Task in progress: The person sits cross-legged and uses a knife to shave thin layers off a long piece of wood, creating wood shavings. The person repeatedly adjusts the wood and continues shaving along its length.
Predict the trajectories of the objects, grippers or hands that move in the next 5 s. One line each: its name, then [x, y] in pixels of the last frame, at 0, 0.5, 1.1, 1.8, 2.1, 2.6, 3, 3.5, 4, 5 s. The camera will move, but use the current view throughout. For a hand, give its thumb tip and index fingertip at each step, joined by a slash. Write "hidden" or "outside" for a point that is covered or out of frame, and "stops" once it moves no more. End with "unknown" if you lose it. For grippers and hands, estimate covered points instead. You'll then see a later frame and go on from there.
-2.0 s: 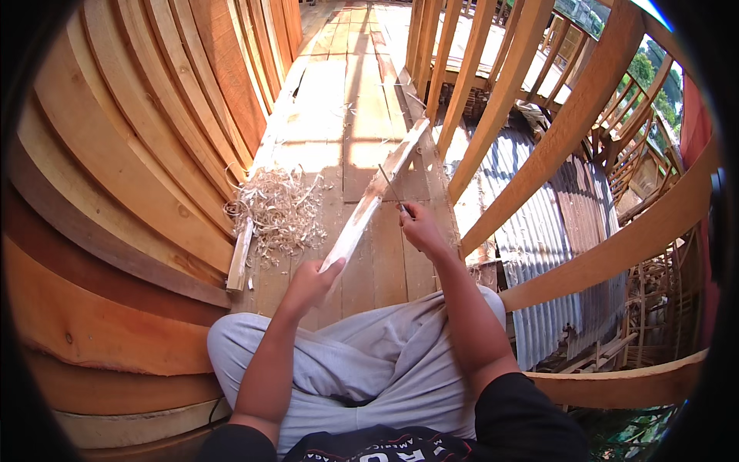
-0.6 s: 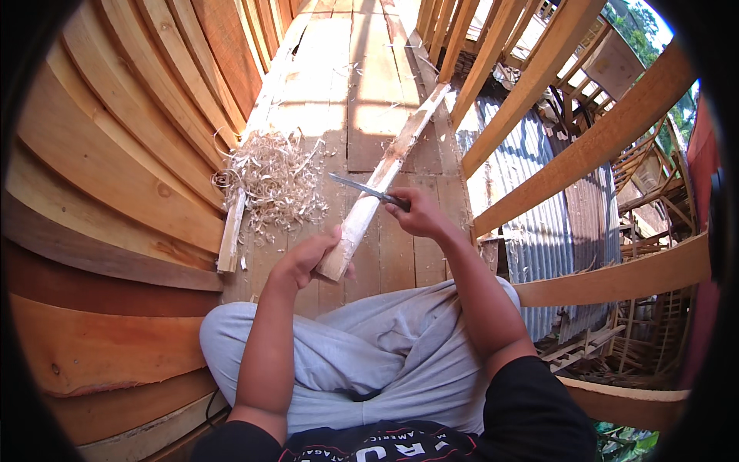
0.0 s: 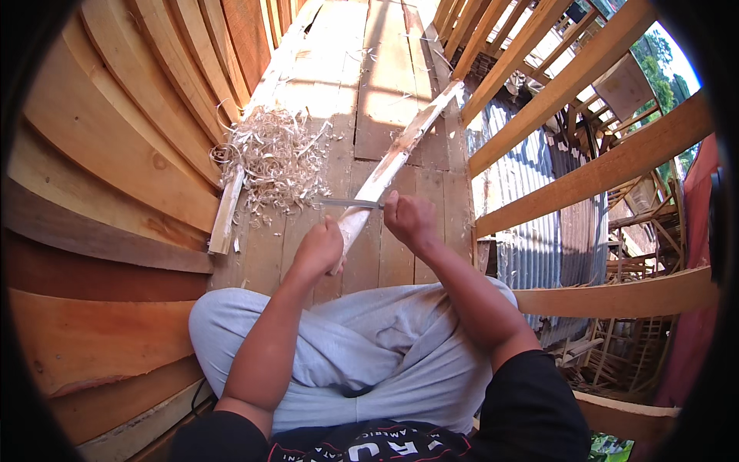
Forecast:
knife with dark handle: [361, 204] [387, 170] [388, 173] [388, 173] [380, 175] [367, 185] [385, 172] [382, 173] [370, 184] [370, 187]
left hand: [330, 218]/[340, 244] [329, 221]/[343, 246] [327, 220]/[340, 244] [322, 222]/[331, 248] [328, 234]/[332, 243] [326, 223]/[334, 241] [326, 224]/[333, 248] [328, 224]/[337, 248] [331, 222]/[332, 240] [322, 221]/[333, 248]
right hand: [396, 191]/[402, 211] [415, 168]/[415, 187] [410, 174]/[412, 193] [416, 171]/[417, 190] [408, 170]/[410, 189] [397, 180]/[401, 200] [398, 177]/[399, 198] [405, 176]/[404, 195] [397, 182]/[398, 198] [411, 170]/[411, 188]

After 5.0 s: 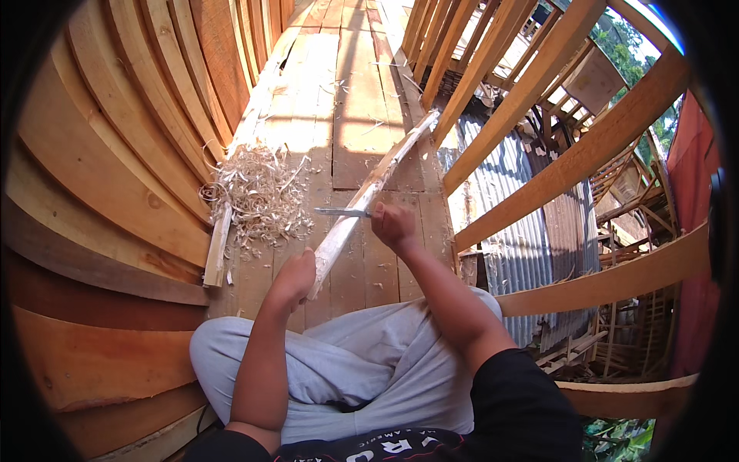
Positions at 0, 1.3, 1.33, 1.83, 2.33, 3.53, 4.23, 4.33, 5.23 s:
knife with dark handle: [351, 214] [374, 179] [370, 180] [376, 176] [371, 174] [383, 169] [383, 180] [404, 157] [368, 195]
left hand: [307, 249]/[320, 273] [316, 249]/[325, 273] [315, 250]/[324, 273] [314, 246]/[324, 271] [314, 244]/[325, 270] [337, 252]/[325, 279] [335, 254]/[325, 276] [337, 253]/[326, 276] [321, 240]/[325, 271]
right hand: [387, 195]/[389, 211] [390, 191]/[392, 210] [389, 191]/[391, 208] [389, 193]/[384, 211] [391, 188]/[395, 197] [385, 183]/[395, 205] [389, 175]/[402, 204] [412, 165]/[412, 196] [382, 209]/[388, 223]

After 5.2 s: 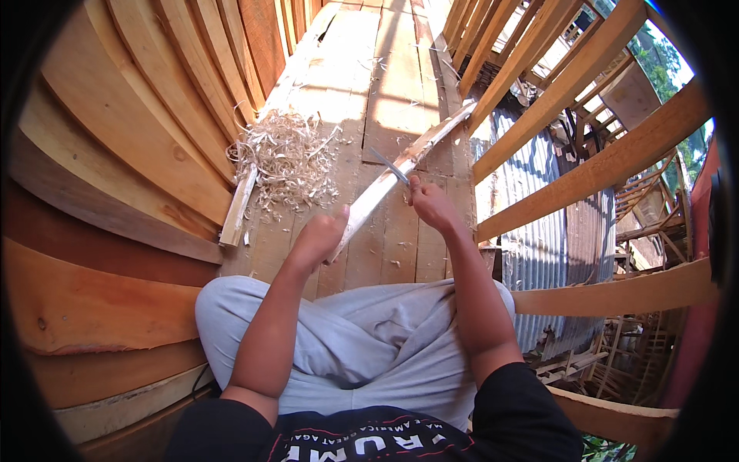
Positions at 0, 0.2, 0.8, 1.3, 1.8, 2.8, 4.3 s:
knife with dark handle: [395, 171] [366, 193] [385, 180] [377, 185] [398, 169] [390, 177] [408, 165]
left hand: [343, 209]/[342, 241] [332, 209]/[329, 234] [337, 213]/[335, 238] [335, 215]/[333, 239] [337, 215]/[333, 238] [332, 214]/[337, 243] [337, 220]/[340, 252]
right hand: [407, 186]/[411, 202] [394, 192]/[398, 213] [411, 183]/[412, 201] [409, 183]/[411, 199] [420, 178]/[419, 196] [413, 180]/[414, 198] [434, 168]/[435, 183]

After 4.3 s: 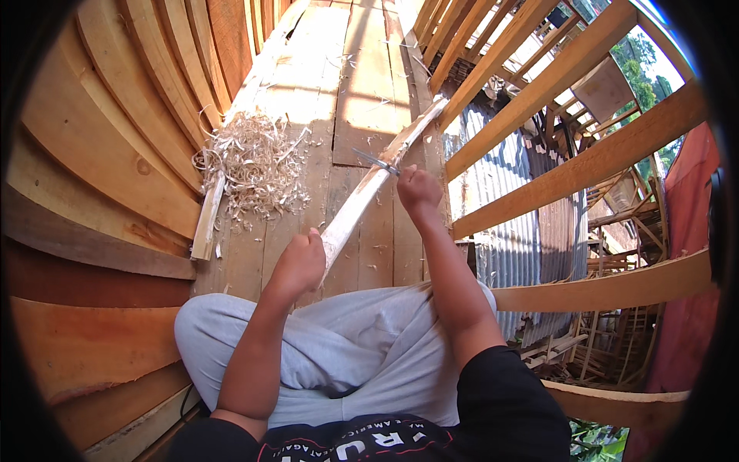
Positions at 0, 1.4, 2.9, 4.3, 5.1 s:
knife with dark handle: [382, 165] [377, 154] [396, 244] [374, 246] [390, 220]
left hand: [313, 228]/[317, 260] [301, 229]/[298, 246] [306, 222]/[308, 248] stops
right hand: [410, 167]/[410, 182] [385, 161]/[387, 187] [416, 252]/[419, 242] [390, 233]/[385, 227] [408, 211]/[406, 206]

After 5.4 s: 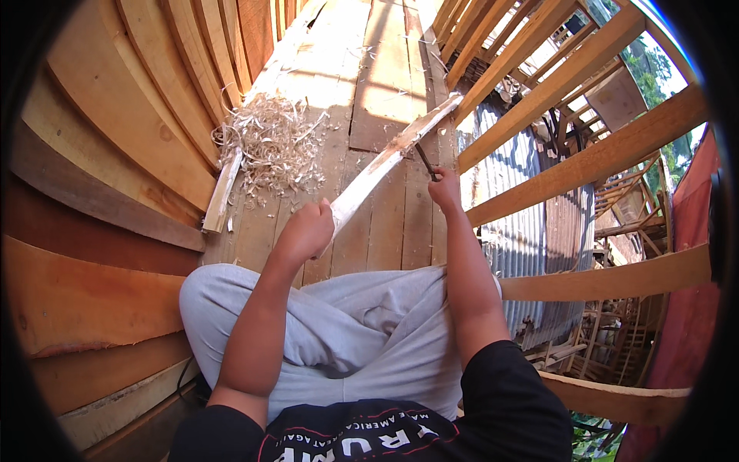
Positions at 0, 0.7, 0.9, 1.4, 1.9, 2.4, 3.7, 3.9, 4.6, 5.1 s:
long pale wooden stick: [387, 159] [392, 163] [390, 162] [393, 161] [402, 163] [390, 161] [399, 164] stops
knife with dark handle: [427, 163] [428, 171] [373, 164] [385, 145] [369, 155] [351, 167] [456, 171] [408, 162] [368, 195] [365, 198]
left hand: [324, 201]/[322, 228] [338, 208]/[335, 236] [340, 209]/[336, 236] [341, 209]/[338, 238] [341, 208]/[337, 235] [341, 209]/[338, 233] [356, 219]/[352, 229] [365, 234]/[358, 231] [339, 204]/[345, 227] [338, 209]/[336, 240]
right hand: [434, 179]/[436, 170] [415, 176]/[419, 169] [396, 183]/[397, 174] [391, 182]/[392, 170] [387, 181]/[386, 173] [361, 197]/[363, 190] [455, 194]/[459, 196] [424, 190]/[428, 188] [393, 192]/[399, 204] [394, 192]/[400, 212]

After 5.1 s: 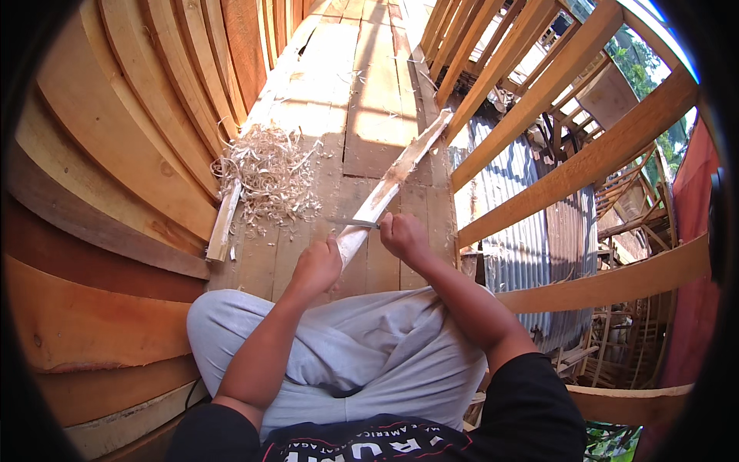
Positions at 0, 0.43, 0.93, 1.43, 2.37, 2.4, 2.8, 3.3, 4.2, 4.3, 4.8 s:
knife with dark handle: [359, 223] [400, 184] [363, 205] [368, 197] [358, 199] [388, 181] [384, 176] [388, 177] [391, 179] [398, 182] [389, 175]
right hand: [386, 215]/[393, 234] [412, 189]/[416, 203] [388, 210]/[395, 219] [388, 204]/[397, 212] [393, 193]/[400, 205] [394, 192]/[401, 203] [395, 192]/[402, 204] [396, 192]/[403, 199] [400, 193]/[402, 209] [403, 192]/[406, 208] [406, 188]/[413, 192]

